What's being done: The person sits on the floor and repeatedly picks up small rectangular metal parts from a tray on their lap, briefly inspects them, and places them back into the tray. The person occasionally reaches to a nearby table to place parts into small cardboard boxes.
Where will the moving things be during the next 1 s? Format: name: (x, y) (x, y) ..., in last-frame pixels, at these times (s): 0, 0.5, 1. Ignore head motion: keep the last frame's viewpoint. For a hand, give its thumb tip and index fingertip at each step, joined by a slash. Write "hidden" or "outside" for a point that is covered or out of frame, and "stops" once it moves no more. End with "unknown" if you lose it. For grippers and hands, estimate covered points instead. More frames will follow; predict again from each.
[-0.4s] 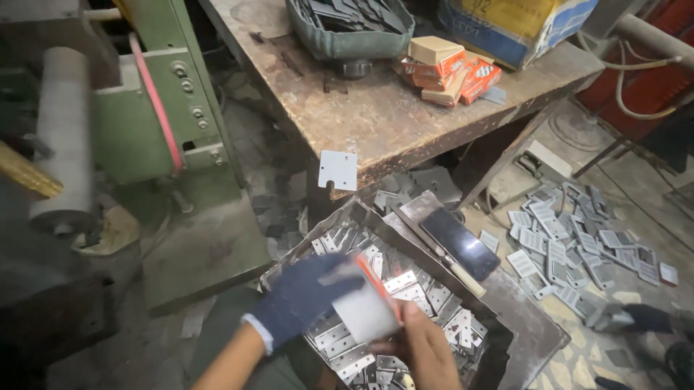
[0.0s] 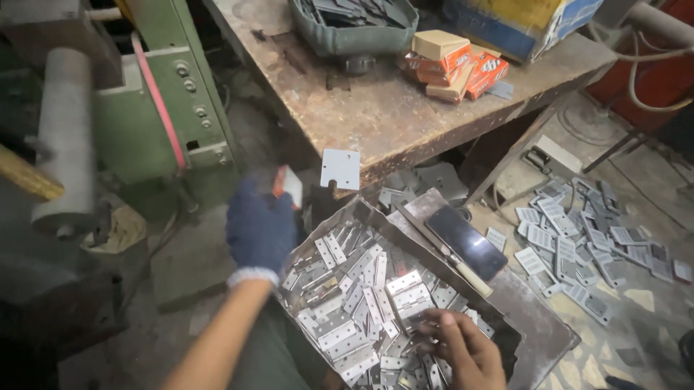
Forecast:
small orange and white cardboard box: (286, 187) (291, 213) (291, 213)
left hand: (291, 196)/(268, 186) (414, 298)/(412, 289) (425, 312)/(418, 300)
right hand: (448, 315)/(427, 314) (481, 316)/(466, 314) (469, 320)/(455, 317)

